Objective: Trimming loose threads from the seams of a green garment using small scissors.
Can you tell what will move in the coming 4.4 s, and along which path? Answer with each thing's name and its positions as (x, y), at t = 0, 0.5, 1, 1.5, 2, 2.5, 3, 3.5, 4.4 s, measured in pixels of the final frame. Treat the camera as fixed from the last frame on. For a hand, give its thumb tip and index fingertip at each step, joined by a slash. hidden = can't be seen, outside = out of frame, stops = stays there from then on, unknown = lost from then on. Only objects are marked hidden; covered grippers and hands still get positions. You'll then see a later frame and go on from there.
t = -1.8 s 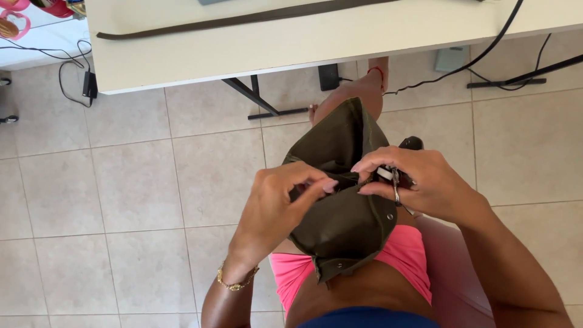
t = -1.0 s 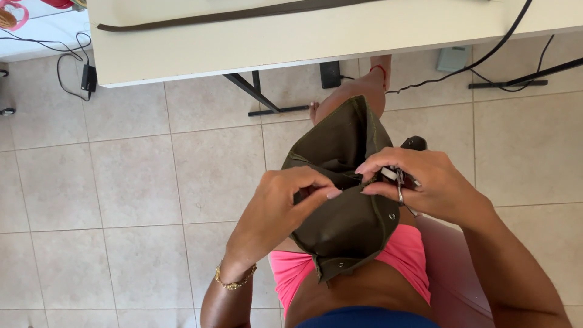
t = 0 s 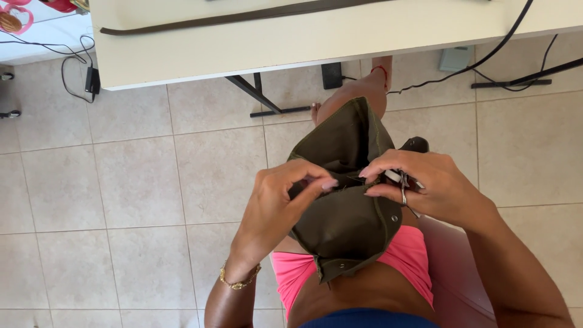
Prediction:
olive green garment: (346, 185) (348, 179) (345, 177) (343, 176) (341, 178) (346, 179) (345, 179) (342, 177) (345, 168)
small metal scissors: (404, 193) (402, 229) (351, 230) (359, 222) (373, 222) (397, 233) (352, 233) (347, 233) (354, 208)
left hand: (328, 179)/(334, 184) (324, 213)/(323, 202) (321, 209)/(334, 202) (320, 207)/(332, 199) (324, 210)/(331, 191) (334, 204)/(329, 199) (303, 216)/(300, 189) (322, 212)/(324, 204) (325, 197)/(327, 189)
right hand: (370, 196)/(367, 175) (394, 288)/(373, 256) (341, 268)/(337, 254) (351, 262)/(340, 247) (363, 271)/(347, 246) (363, 272)/(357, 246) (341, 271)/(334, 261) (336, 265)/(331, 263) (352, 244)/(336, 235)

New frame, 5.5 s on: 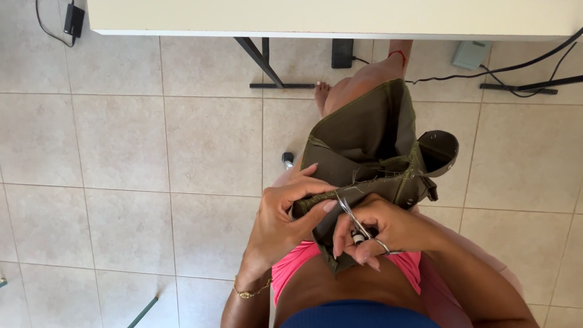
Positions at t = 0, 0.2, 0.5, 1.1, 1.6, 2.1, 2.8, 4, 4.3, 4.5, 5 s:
olive green garment: (368, 163) (368, 163) (367, 164) (366, 165) (378, 163) stops
small metal scissors: (356, 221) (357, 221) (362, 223) (358, 226) (375, 216) (371, 212) (364, 220) (362, 219) (363, 221) (361, 222) (365, 214)
left hand: (336, 202)/(340, 192) (338, 206)/(340, 196) (331, 207)/(333, 193) (332, 204)/(337, 198) (349, 199)/(352, 193) (347, 199)/(352, 194) (340, 195)/(347, 189) stops
right hand: (347, 258)/(339, 255) (351, 258)/(338, 253) (358, 263)/(342, 257) (352, 265)/(340, 259) (379, 250)/(350, 244) (360, 250)/(345, 244) (364, 258)/(342, 252) (362, 251)/(338, 249) (365, 262)/(339, 256) (369, 259)/(338, 256) (344, 243)/(342, 246)

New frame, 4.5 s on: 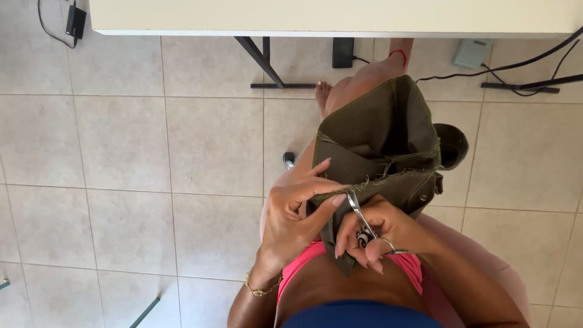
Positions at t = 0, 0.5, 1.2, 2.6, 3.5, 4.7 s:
small metal scissors: (363, 220) (367, 212) (360, 226) (380, 212) (361, 220) (361, 222)
left hand: (343, 195)/(350, 189) (341, 196)/(349, 188) (342, 198)/(349, 190) (342, 201)/(348, 193) (328, 177)/(330, 181) (325, 176)/(327, 180)
right hand: (372, 256)/(341, 253) (347, 241)/(345, 244) (353, 264)/(339, 257) (387, 252)/(358, 248) (349, 259)/(345, 251) (354, 259)/(343, 251)

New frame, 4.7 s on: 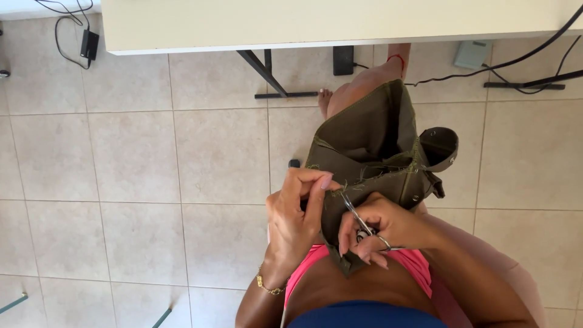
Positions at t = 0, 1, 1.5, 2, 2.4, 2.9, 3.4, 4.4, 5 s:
small metal scissors: (361, 221) (361, 229) (361, 220) (354, 227) (355, 224) (380, 220) (395, 200) (380, 186) (380, 184)
left hand: (323, 178)/(326, 182) (324, 181)/(323, 183) (326, 181)/(329, 184) (322, 183)/(320, 183) (322, 183)/(321, 183) (361, 209)/(355, 193) (329, 177)/(329, 177) (310, 185)/(302, 181) (311, 178)/(305, 179)
right hand: (354, 257)/(344, 251) (351, 261)/(345, 259) (352, 255)/(340, 246) (349, 261)/(339, 259) (338, 251)/(335, 250) (362, 259)/(353, 246) (361, 196)/(365, 189) (354, 183)/(353, 181) (353, 180)/(352, 180)

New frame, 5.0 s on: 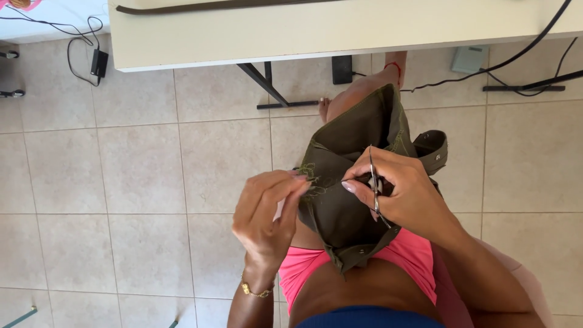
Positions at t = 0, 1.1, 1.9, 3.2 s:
small metal scissors: (374, 185) (377, 184) (374, 198) (394, 262)
left hand: (306, 181)/(301, 182) (306, 184)/(301, 183) (212, 221)/(234, 207) (368, 245)/(343, 225)
right hand: (348, 183)/(347, 182) (349, 183)/(349, 182) (344, 198)/(341, 192) (380, 226)/(375, 234)

